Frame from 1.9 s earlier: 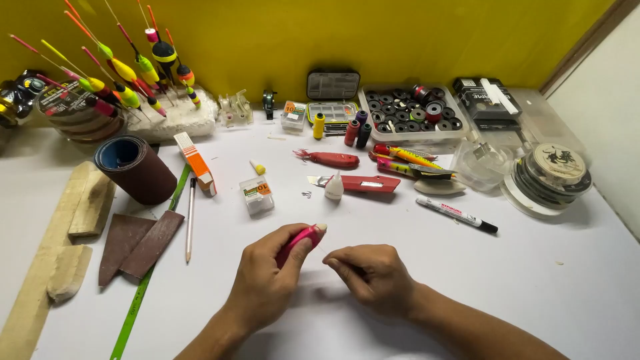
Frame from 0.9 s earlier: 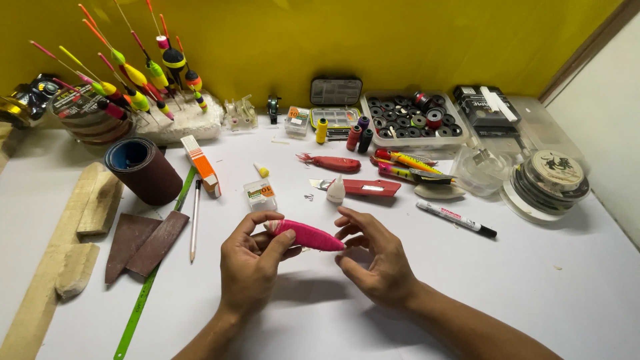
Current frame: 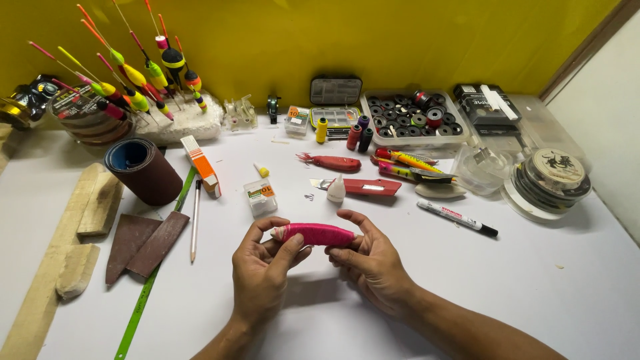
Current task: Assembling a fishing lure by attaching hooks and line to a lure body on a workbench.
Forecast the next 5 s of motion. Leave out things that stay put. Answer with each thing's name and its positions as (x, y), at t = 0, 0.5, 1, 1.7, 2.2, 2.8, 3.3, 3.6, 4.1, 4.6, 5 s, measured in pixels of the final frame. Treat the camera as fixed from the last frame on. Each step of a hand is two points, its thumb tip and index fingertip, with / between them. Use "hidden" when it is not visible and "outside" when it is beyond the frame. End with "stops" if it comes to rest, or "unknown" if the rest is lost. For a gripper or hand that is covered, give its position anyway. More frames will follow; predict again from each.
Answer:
right hand: (331, 252)/(338, 214) (336, 252)/(347, 219) (330, 256)/(348, 219) (336, 250)/(352, 223) (335, 248)/(337, 234) (336, 245)/(337, 237) (330, 246)/(334, 228) (333, 245)/(336, 228) (334, 244)/(334, 241) (331, 245)/(335, 242) (336, 244)/(342, 236)

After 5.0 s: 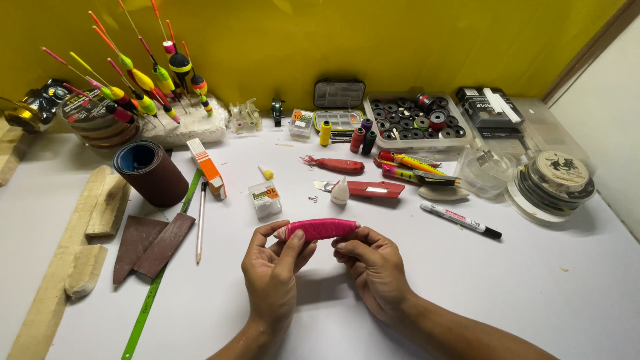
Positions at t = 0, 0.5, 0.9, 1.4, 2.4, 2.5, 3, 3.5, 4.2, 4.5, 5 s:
pink thread-wrapped lure body: (317, 230) (317, 233) (316, 234) (316, 234) (313, 239) (312, 238) (312, 238) (311, 234) (314, 230) (311, 226) (344, 273)
left hand: (299, 234)/(289, 226) (300, 232)/(289, 232) (305, 236)/(288, 247) (305, 236)/(291, 247) (299, 236)/(280, 255) (300, 235)/(280, 256) (299, 236)/(279, 255) (297, 235)/(276, 253) (301, 236)/(277, 252) (299, 235)/(280, 251) (337, 278)/(319, 266)
right hand: (339, 245)/(345, 238) (335, 248)/(336, 244) (338, 242)/(337, 236) (337, 240)/(341, 234) (340, 246)/(341, 247) (336, 249)/(339, 249) (339, 246)/(342, 243) (348, 245)/(353, 237) (327, 258)/(346, 252) (327, 264)/(322, 266) (353, 254)/(349, 260)

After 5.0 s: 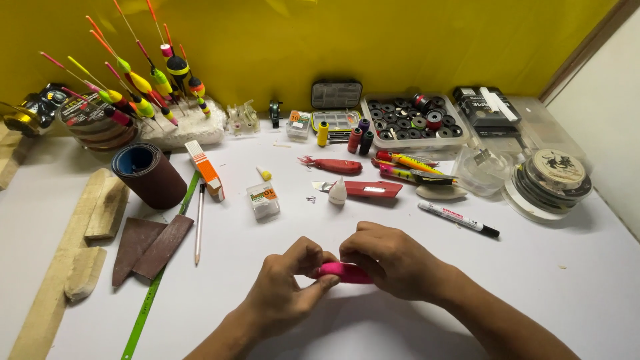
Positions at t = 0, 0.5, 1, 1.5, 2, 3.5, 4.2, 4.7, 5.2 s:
pink thread-wrapped lure body: (343, 273) (332, 254) (327, 275) (341, 293) (316, 253) (320, 282) (309, 245) (313, 248) (325, 290)
left hand: (336, 278)/(318, 266) (325, 265)/(295, 245) (327, 272)/(320, 235) (348, 292)/(343, 265) (319, 262)/(321, 227) (315, 285)/(335, 274) (311, 243)/(316, 224) (316, 248)/(319, 231) (326, 290)/(340, 282)
right hand: (351, 254)/(347, 260) (351, 263)/(337, 263) (347, 228)/(353, 239) (344, 247)/(343, 257) (341, 256)/(342, 262) (334, 268)/(335, 280) (345, 248)/(343, 246) (334, 263)/(328, 268) (340, 266)/(350, 281)

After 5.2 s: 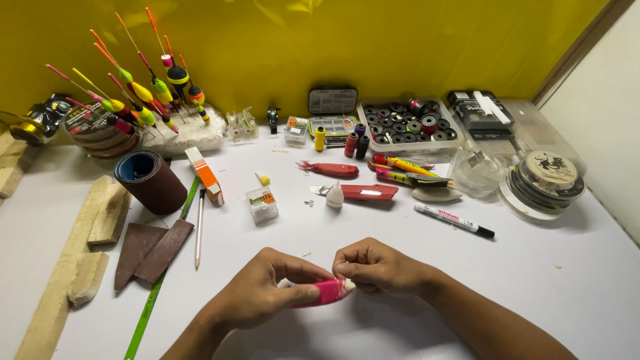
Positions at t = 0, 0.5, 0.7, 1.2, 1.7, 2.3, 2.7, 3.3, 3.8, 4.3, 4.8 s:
pink thread-wrapped lure body: (321, 292) (317, 265) (313, 257) (309, 263) (317, 256) (317, 254) (312, 255) (323, 279) (304, 259) (314, 280) (302, 259)
left hand: (322, 292)/(337, 285) (310, 271)/(323, 254) (303, 262)/(318, 253) (328, 280)/(328, 248) (304, 254)/(319, 240) (315, 257)/(321, 253) (314, 258)/(321, 247) (321, 286)/(316, 283) (315, 253)/(324, 244) (324, 284)/(313, 282) (312, 255)/(320, 244)
right hand: (337, 269)/(347, 284) (340, 256)/(335, 259) (335, 258)/(333, 256) (335, 262)/(330, 260) (334, 262)/(330, 262) (334, 266)/(327, 261) (332, 263)/(325, 264) (330, 265)/(330, 276) (329, 262)/(330, 271) (327, 265)/(331, 279) (324, 265)/(310, 261)

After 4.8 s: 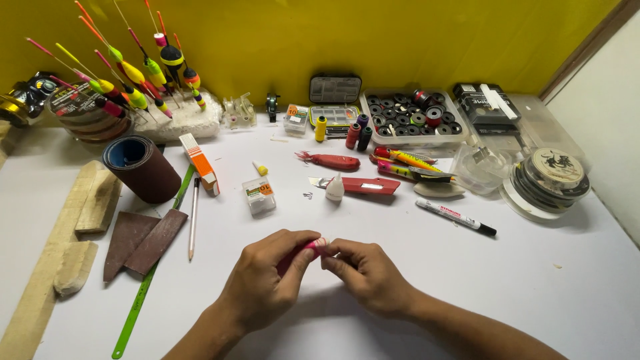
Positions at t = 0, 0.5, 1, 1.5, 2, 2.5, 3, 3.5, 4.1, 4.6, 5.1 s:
pink thread-wrapped lure body: (301, 255) (318, 263) (313, 271) (302, 252) (301, 254) (304, 263) (309, 275) (300, 255) (306, 278) (307, 273) (300, 253)
left hand: (312, 251)/(321, 240) (316, 266)/(307, 270) (329, 275)/(334, 268) (314, 251)/(315, 242) (317, 254)/(318, 245) (323, 264)/(315, 262) (331, 278)/(326, 282) (319, 252)/(324, 249) (323, 277)/(335, 274) (321, 272)/(326, 263) (313, 248)/(324, 245)
right hand: (323, 260)/(308, 256) (324, 257)/(332, 273) (328, 265)/(342, 274) (321, 274)/(332, 294) (327, 266)/(341, 286) (331, 256)/(346, 278) (327, 254)/(341, 273) (318, 271)/(322, 291) (323, 265)/(333, 286) (331, 248)/(335, 269) (326, 255)/(331, 275)

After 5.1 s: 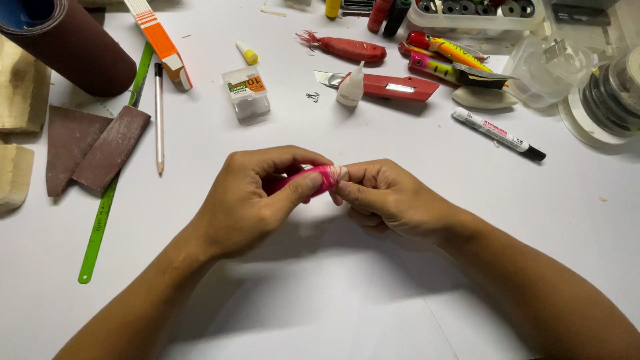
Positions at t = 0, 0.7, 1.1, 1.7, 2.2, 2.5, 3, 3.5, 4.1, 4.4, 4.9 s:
pink thread-wrapped lure body: (304, 182) (313, 208) (306, 183) (302, 187) (298, 184) (312, 218) (309, 204) (311, 195) (312, 206) (293, 180) (309, 207)
left hand: (322, 177)/(335, 173) (336, 207)/(338, 211) (317, 186)/(320, 173) (313, 187)/(316, 181) (316, 183)/(316, 176) (338, 222)/(337, 221) (333, 205)/(349, 192) (324, 192)/(345, 172) (321, 204)/(345, 195) (306, 173)/(319, 161) (323, 209)/(343, 204)
right hand: (335, 184)/(340, 207) (336, 194)/(349, 213) (334, 196)/(341, 220) (333, 207)/(343, 231) (334, 207)/(348, 230) (341, 193)/(359, 217) (344, 184)/(352, 206) (337, 195)/(350, 215) (364, 155)/(373, 178) (338, 204)/(347, 227) (345, 185)/(353, 210)

